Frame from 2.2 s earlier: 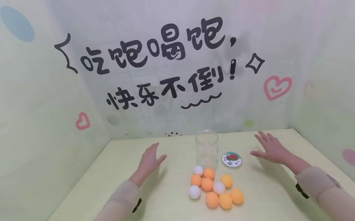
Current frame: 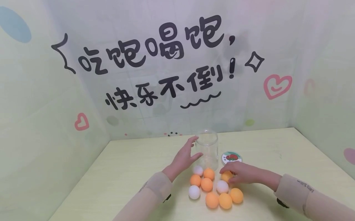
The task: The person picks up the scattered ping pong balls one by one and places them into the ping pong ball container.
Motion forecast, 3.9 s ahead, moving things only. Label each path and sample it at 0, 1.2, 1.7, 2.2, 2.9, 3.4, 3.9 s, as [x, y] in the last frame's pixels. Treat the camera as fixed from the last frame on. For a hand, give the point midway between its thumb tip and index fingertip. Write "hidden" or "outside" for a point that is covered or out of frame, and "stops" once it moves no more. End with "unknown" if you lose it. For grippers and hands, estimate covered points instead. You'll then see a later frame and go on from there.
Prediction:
orange ping pong ball: [226, 177] [229, 144] [220, 132] [215, 131] [213, 133] [213, 153] [213, 153]
right hand: [219, 177] [222, 147] [212, 134] [207, 133] [203, 136] [204, 135] [209, 138]

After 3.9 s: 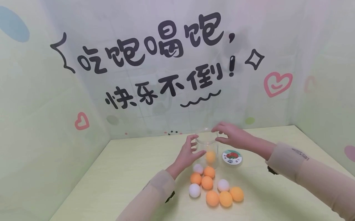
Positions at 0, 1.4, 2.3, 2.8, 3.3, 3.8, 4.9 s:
white ping pong ball: [223, 185] [222, 184] [222, 163] [219, 152] [214, 135] [210, 127] [204, 153]
right hand: [209, 137] [215, 184] [215, 165] [213, 152] [208, 136] [204, 128] [201, 131]

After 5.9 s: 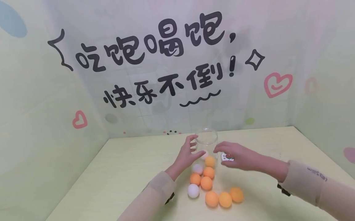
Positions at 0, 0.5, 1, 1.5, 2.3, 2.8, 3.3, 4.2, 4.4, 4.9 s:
orange ping pong ball: [237, 195] [237, 195] [238, 195] [238, 193] [235, 174] [224, 148] [215, 133] [207, 130] [207, 131] [211, 154]
right hand: [213, 159] [224, 192] [230, 198] [229, 196] [226, 177] [215, 153] [206, 136] [199, 133] [199, 134] [202, 133]

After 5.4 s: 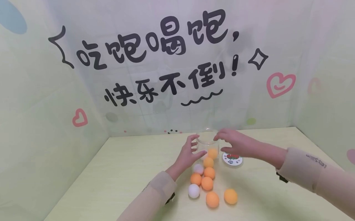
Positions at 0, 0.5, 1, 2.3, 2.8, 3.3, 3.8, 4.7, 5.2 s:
orange ping pong ball: [230, 196] [230, 196] [230, 197] [231, 185] [229, 176] [225, 163] [222, 151] [215, 131] [211, 137]
right hand: [213, 146] [217, 176] [224, 199] [225, 187] [223, 177] [218, 166] [215, 154] [207, 133] [204, 134]

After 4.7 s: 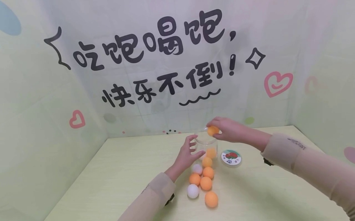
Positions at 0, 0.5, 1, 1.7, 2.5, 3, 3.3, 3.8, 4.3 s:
orange ping pong ball: [213, 130] [209, 136] [202, 154] stops
orange ping pong ball: [211, 200] [211, 200] [211, 200] [211, 200] [215, 205] [218, 194] [220, 187] [221, 176] [221, 163]
right hand: [205, 132] [203, 134] [207, 134] [207, 185] [210, 206] [212, 196] [213, 190] [214, 178] [213, 166]

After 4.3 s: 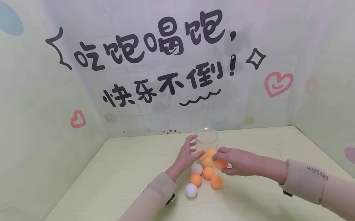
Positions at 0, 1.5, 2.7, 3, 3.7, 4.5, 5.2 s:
orange ping pong ball: [221, 163] [210, 131] [206, 146] stops
orange ping pong ball: [216, 182] [216, 182] [216, 182] [216, 182] [216, 182] [222, 189] [223, 181]
right hand: [213, 166] [203, 134] [205, 139] [207, 157] [210, 183] [214, 192] [215, 184]

